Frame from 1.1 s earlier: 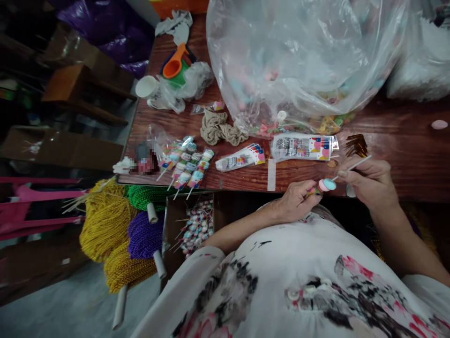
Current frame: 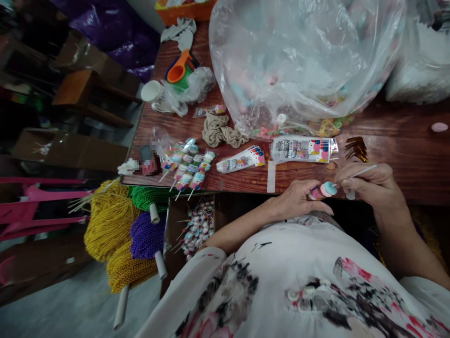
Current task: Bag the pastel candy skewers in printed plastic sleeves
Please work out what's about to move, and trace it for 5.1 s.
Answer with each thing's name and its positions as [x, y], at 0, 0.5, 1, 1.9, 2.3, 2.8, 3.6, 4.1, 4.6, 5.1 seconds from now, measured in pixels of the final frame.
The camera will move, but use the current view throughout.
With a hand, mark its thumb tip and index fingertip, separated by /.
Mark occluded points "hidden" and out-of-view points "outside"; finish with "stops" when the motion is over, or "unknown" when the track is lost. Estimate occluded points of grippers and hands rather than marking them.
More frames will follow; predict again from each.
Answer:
pastel candy skewer: [330, 189] [351, 163] [293, 161] [286, 169] [290, 167] [283, 168] [296, 159] [295, 161] [294, 163] [294, 166]
printed clear plastic sleeve: [314, 194] [313, 170] [270, 144] [272, 148] [277, 147] [272, 145] [286, 137] [282, 143] [278, 151] [276, 155]
left hand: [334, 216]/[325, 194] [316, 192]/[295, 147] [253, 111]/[277, 130] [264, 124]/[279, 151] [273, 129]/[287, 155] [268, 134]/[284, 157] [291, 156]/[292, 160] [285, 163]/[285, 167] [291, 172]/[290, 174] [295, 175]/[293, 179]
right hand: [342, 183]/[339, 187] [382, 156]/[378, 156] [324, 184]/[319, 177] [297, 189]/[296, 191] [304, 187]/[299, 186] [295, 185]/[294, 188] [302, 179]/[303, 182] [307, 179]/[306, 183] stops

